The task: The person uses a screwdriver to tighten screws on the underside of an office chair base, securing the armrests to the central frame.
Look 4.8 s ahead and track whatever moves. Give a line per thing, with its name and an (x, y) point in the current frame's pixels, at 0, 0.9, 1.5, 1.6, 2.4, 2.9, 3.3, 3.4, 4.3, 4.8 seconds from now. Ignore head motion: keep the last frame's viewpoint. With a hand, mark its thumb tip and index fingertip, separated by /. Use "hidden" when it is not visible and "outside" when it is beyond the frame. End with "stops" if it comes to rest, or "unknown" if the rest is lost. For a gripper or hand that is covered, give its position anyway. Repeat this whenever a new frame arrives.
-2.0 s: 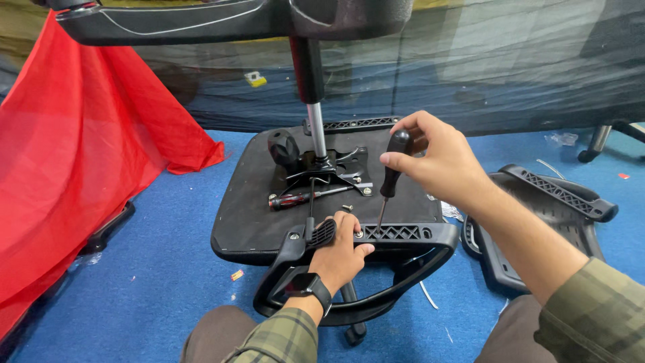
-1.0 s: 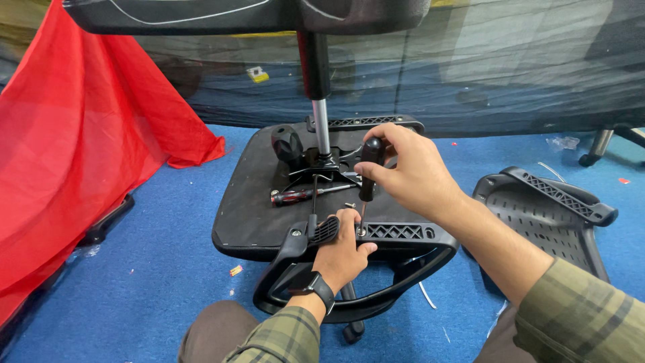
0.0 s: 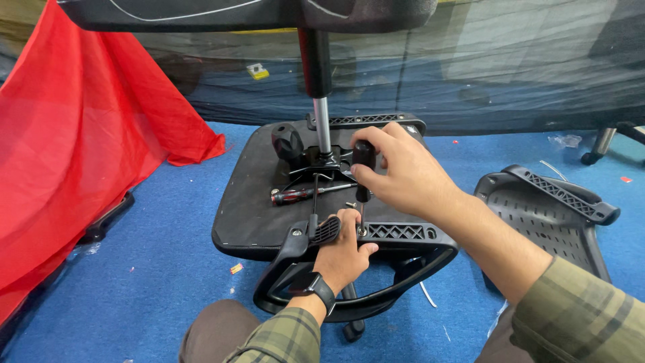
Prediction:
black-handled screwdriver: (363, 183) (359, 190) (359, 196) (354, 185) (357, 188) (361, 190) (366, 191) (368, 190) (399, 191) (384, 197)
right hand: (356, 173)/(356, 146) (338, 171)/(349, 154) (338, 176)/(352, 169) (351, 192)/(327, 176) (346, 195)/(335, 171) (340, 182)/(350, 149) (354, 179)/(360, 149) (359, 174)/(370, 162) (404, 176)/(411, 164) (386, 187)/(389, 174)

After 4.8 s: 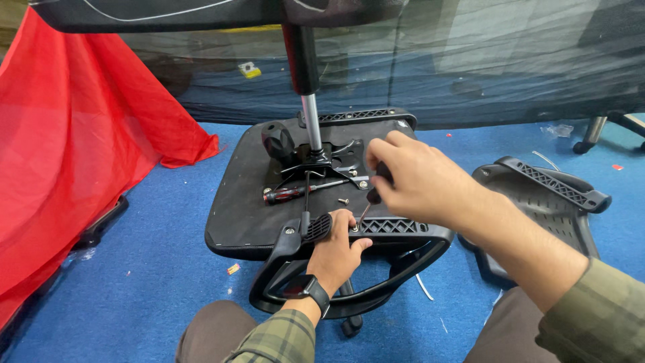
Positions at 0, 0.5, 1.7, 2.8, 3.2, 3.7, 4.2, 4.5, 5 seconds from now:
black-handled screwdriver: (376, 193) (404, 181) (416, 193) (413, 194) (415, 185) (424, 163) (437, 150) (383, 187) (378, 222)
silver screw: (355, 228) (355, 228) (360, 223) hidden hidden (341, 164) (311, 176) hidden hidden
left hand: (370, 242)/(350, 224) (370, 242)/(351, 223) (360, 223)/(355, 221) (361, 220)/(349, 212) (368, 222)/(362, 207) (334, 173)/(339, 159) (303, 181)/(309, 178) (274, 203)/(284, 195) (281, 216)/(286, 217)
right hand: (377, 182)/(379, 169) (415, 163)/(414, 158) (438, 172)/(435, 173) (441, 177)/(439, 178) (441, 168)/(445, 166) (440, 132)/(439, 131) (420, 124)/(426, 121) (370, 203)/(374, 190) (384, 239)/(367, 213)

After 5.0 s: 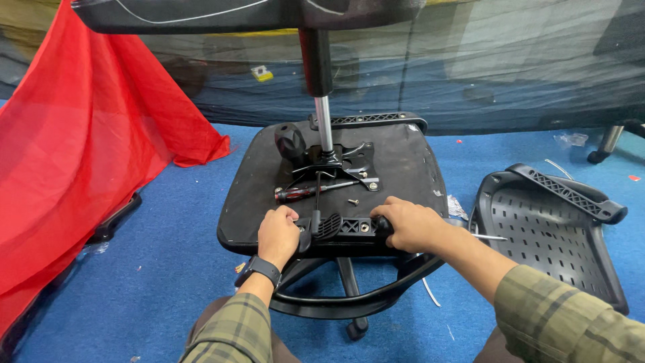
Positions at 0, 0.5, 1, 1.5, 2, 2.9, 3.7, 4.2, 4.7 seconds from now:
black-handled screwdriver: (384, 226) (400, 213) (406, 204) (368, 175) (351, 179) (340, 191) stops
left hand: (289, 217)/(294, 218) (307, 224)/(309, 226) (323, 229)/(325, 230) (329, 230)/(328, 229) (326, 239)/(326, 238) (323, 271)/(332, 222) (323, 269)/(335, 222) (339, 238)/(343, 218) (343, 239)/(343, 219)
right hand: (390, 243)/(373, 216) (409, 223)/(392, 209) (404, 220)/(399, 190) (354, 151)/(362, 130) (333, 173)/(343, 145) (321, 179)/(339, 158) (330, 185)/(326, 167) (342, 180)/(325, 157) (336, 180)/(334, 161)

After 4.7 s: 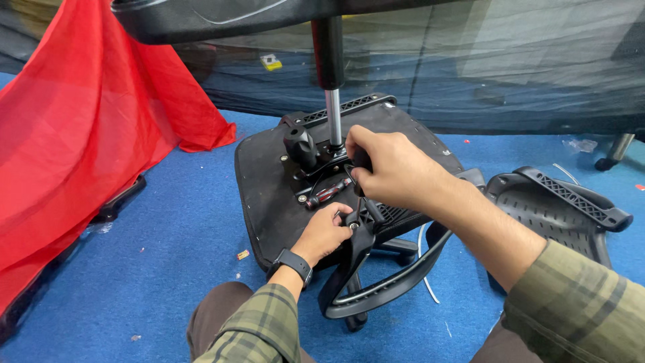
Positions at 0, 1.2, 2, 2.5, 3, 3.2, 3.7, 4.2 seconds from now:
black-handled screwdriver: (360, 184) (350, 184) (359, 190) (360, 192) (360, 197) (361, 187) (361, 188) (368, 189)
right hand: (354, 172)/(354, 153) (344, 184)/(330, 154) (346, 171)/(359, 159) (352, 174)/(367, 162) (350, 176)/(367, 165) (348, 208)/(342, 193) (357, 198)/(345, 190) (369, 185)/(366, 170)

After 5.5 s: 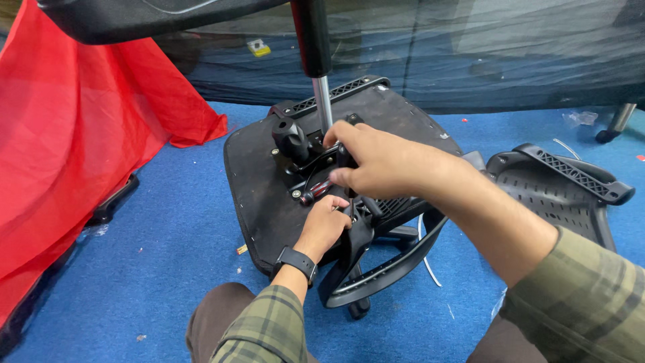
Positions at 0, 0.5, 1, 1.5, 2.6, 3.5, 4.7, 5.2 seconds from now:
black-handled screwdriver: (347, 176) (361, 184) (362, 180) (359, 183) stops
right hand: (328, 177)/(326, 146) (340, 155)/(379, 133) (349, 155)/(381, 141) (344, 154)/(375, 148) (338, 179)/(327, 144) (333, 159)/(359, 129) (330, 197)/(313, 164) (342, 161)/(370, 149)

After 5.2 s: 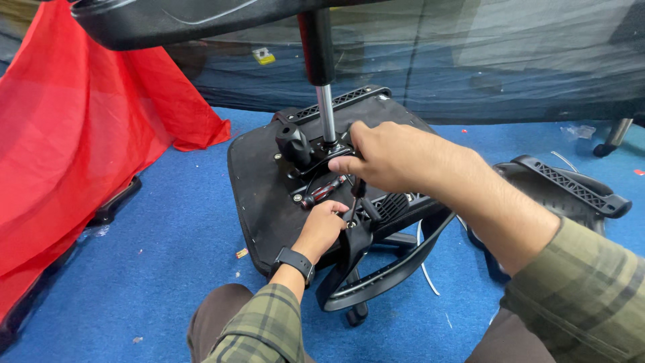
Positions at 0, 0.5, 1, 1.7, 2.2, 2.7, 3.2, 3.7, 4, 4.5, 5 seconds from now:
black-handled screwdriver: (359, 187) (355, 188) (357, 185) (314, 216) (364, 153) (359, 168) (353, 181) (349, 176) (352, 185) (352, 181) (366, 177)
right hand: (346, 166)/(373, 155) (345, 170)/(354, 171) (344, 197)/(336, 186) (326, 228)/(319, 209) (359, 158)/(362, 110) (353, 172)/(354, 131) (348, 162)/(329, 142) (334, 180)/(334, 158) (350, 190)/(322, 168) (335, 197)/(333, 165) (372, 164)/(363, 156)

